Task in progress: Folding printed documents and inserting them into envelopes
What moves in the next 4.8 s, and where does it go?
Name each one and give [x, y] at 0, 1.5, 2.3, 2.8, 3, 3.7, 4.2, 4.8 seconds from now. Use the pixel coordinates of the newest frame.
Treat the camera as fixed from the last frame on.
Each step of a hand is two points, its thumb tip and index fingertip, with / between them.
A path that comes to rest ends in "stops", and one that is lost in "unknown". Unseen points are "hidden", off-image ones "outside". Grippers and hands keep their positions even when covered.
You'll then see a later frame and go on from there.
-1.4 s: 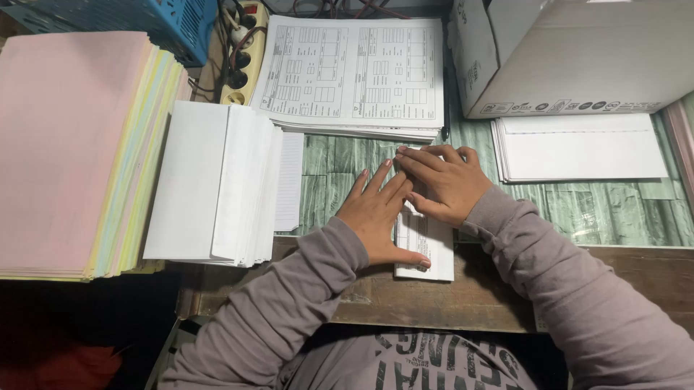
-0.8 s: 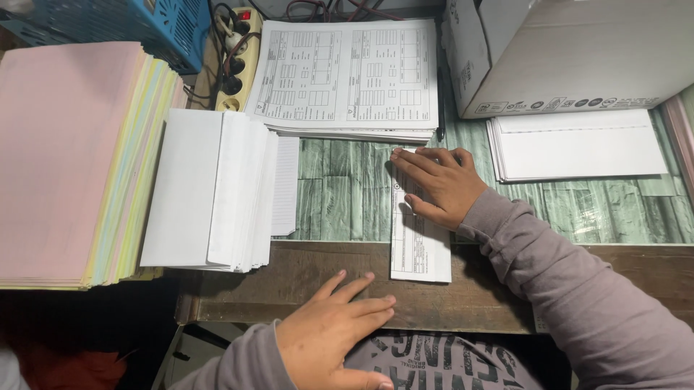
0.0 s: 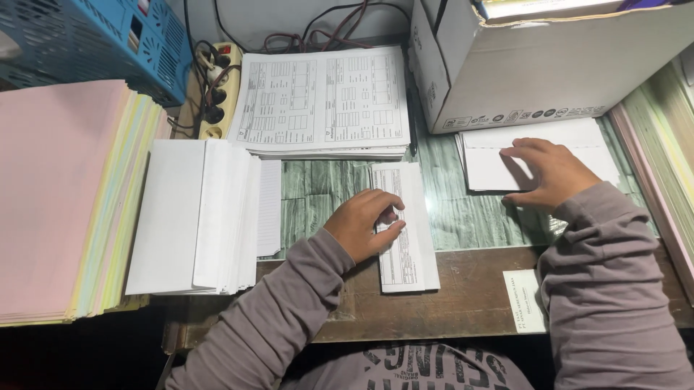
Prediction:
folded printed form: [406, 227] [412, 275] [412, 275] [412, 275] [412, 275] [412, 275] [416, 228] [428, 254]
white envelope: [537, 155] [401, 185] [404, 212] [396, 205] [395, 207] [392, 203] [364, 195] [356, 191]
left hand: [401, 223]/[400, 212] [394, 193]/[395, 207] [389, 208]/[390, 193] [397, 205]/[330, 142] [415, 228]/[334, 138] [404, 216]/[337, 134] [350, 194]/[317, 133] [351, 187]/[311, 135]
right hand: [508, 199]/[503, 151] [430, 209]/[425, 171] [422, 209]/[417, 180] [410, 207]/[412, 184] [412, 211]/[414, 193] [415, 208]/[419, 186] [412, 226]/[403, 220] [427, 255]/[412, 221]

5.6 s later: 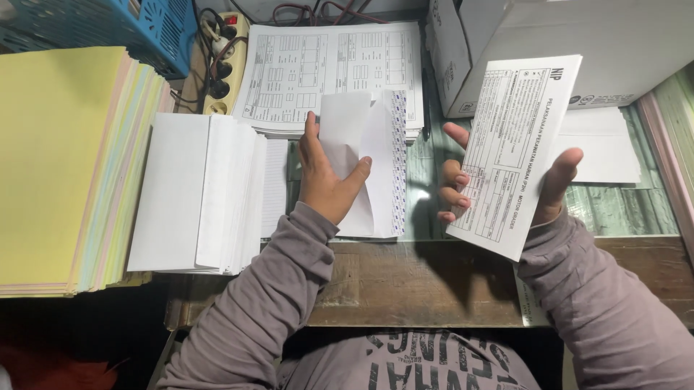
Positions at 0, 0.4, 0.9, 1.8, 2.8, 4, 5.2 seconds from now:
folded printed form: [513, 155] [436, 186] [428, 162] [412, 162] [430, 156] [404, 171] [402, 170]
left hand: [366, 161]/[309, 114] [369, 160]/[309, 113] [384, 171]/[323, 116] [387, 172]/[323, 121] [384, 168]/[323, 121] [389, 169]/[318, 112] [399, 179]/[320, 113]
right hand: [570, 156]/[449, 133] [458, 169]/[441, 155] [453, 161]/[476, 122] [430, 184]/[464, 131] [441, 180]/[504, 110] [419, 209]/[435, 145] [426, 193]/[431, 142]

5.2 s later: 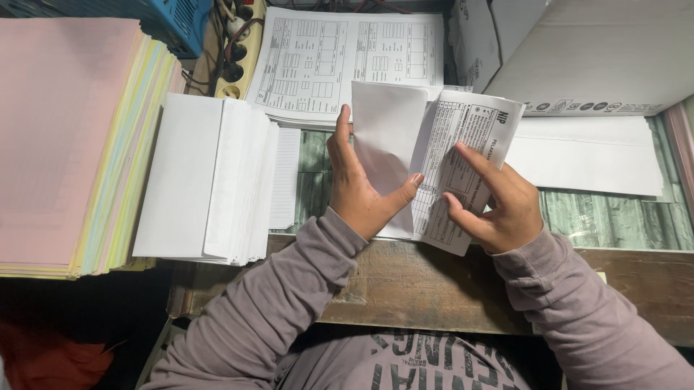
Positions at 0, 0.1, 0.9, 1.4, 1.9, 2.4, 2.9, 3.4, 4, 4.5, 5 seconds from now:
white envelope: [394, 159] [395, 159] [433, 174] [427, 170] [417, 169] [405, 176] [349, 140] [202, 167] [196, 174] stops
left hand: [421, 177]/[343, 103] [422, 178]/[343, 102] [406, 172]/[393, 122] [411, 170]/[391, 115] [408, 169]/[373, 115] [431, 196]/[369, 110] [356, 207]/[339, 134] [253, 194]/[195, 146] [371, 129]/[383, 106] [379, 128]/[383, 130] [375, 128]/[378, 120]
right hand: [446, 193]/[456, 141] [448, 195]/[455, 143] [463, 194]/[495, 114] [456, 181]/[467, 125] [485, 161]/[512, 120] [459, 192]/[419, 172] [472, 212]/[429, 158] [450, 222]/[406, 193] [436, 227]/[405, 206] [433, 224]/[405, 205] [433, 222]/[405, 206]

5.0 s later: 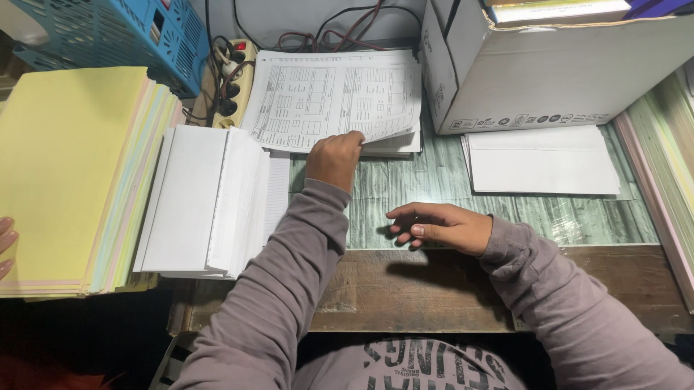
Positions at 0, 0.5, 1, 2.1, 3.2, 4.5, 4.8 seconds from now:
printed form sheet: [334, 104] [355, 99] [399, 162] [403, 238] [391, 203] [381, 214] [381, 215]
left hand: [357, 150]/[359, 143] [364, 134]/[364, 128] [313, 190]/[328, 166] [388, 275]/[390, 235] [390, 241]/[381, 182] [403, 245]/[391, 183] [400, 245]/[390, 182]
right hand: [410, 229]/[386, 217] [417, 208]/[395, 196] [462, 188]/[429, 158] [477, 165]/[480, 136] [419, 236]/[415, 207] [402, 235]/[396, 189] [413, 235]/[410, 187]

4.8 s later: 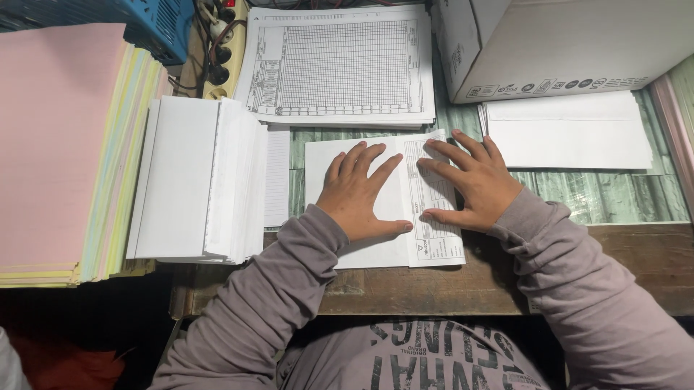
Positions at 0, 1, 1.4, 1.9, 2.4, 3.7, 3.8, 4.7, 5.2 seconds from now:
printed form sheet: [397, 202] [396, 201] [396, 200] [388, 204] [388, 201] [392, 201] [392, 201] [418, 172] [417, 187]
left hand: [410, 227]/[400, 158] [408, 227]/[399, 158] [409, 228]/[399, 158] [410, 243]/[394, 159] [408, 242]/[395, 154] [411, 243]/[395, 150] [411, 243]/[396, 148] [279, 153]/[299, 89] [313, 129]/[346, 115]
right hand: [424, 215]/[420, 163] [414, 217]/[412, 163] [413, 218]/[410, 163] [421, 282]/[427, 211] [418, 238]/[437, 176] [428, 186]/[445, 125] [435, 185]/[464, 120] [493, 183]/[496, 171] [475, 204]/[480, 184]

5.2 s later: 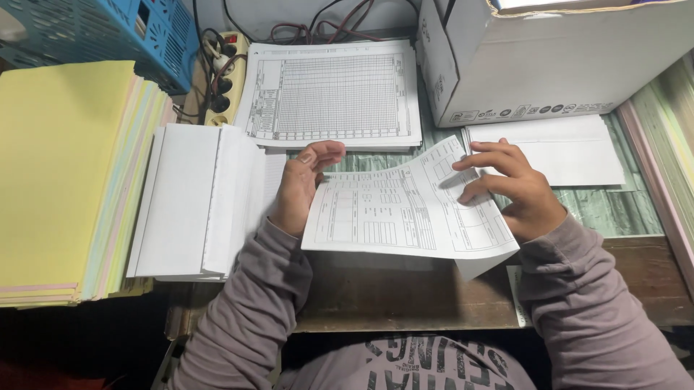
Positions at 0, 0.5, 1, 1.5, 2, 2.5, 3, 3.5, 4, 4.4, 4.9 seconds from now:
printed form sheet: [407, 206] [417, 211] [402, 216] [397, 218] [390, 220] [387, 222] stops
left hand: [308, 154]/[340, 140] [406, 243]/[407, 224] [398, 245]/[395, 191] [382, 223]/[378, 179] [374, 215]/[377, 161] [383, 241]/[379, 182] [384, 243]/[380, 184] [383, 242]/[376, 180] [384, 243]/[377, 181] [385, 243]/[378, 181] [390, 264]/[377, 182]
right hand: [461, 221]/[464, 202] [454, 218]/[456, 204] [435, 210]/[438, 176] [414, 235]/[406, 196] [414, 227]/[402, 196] [408, 230]/[401, 201] [409, 234]/[400, 201] [419, 251]/[414, 187] stops

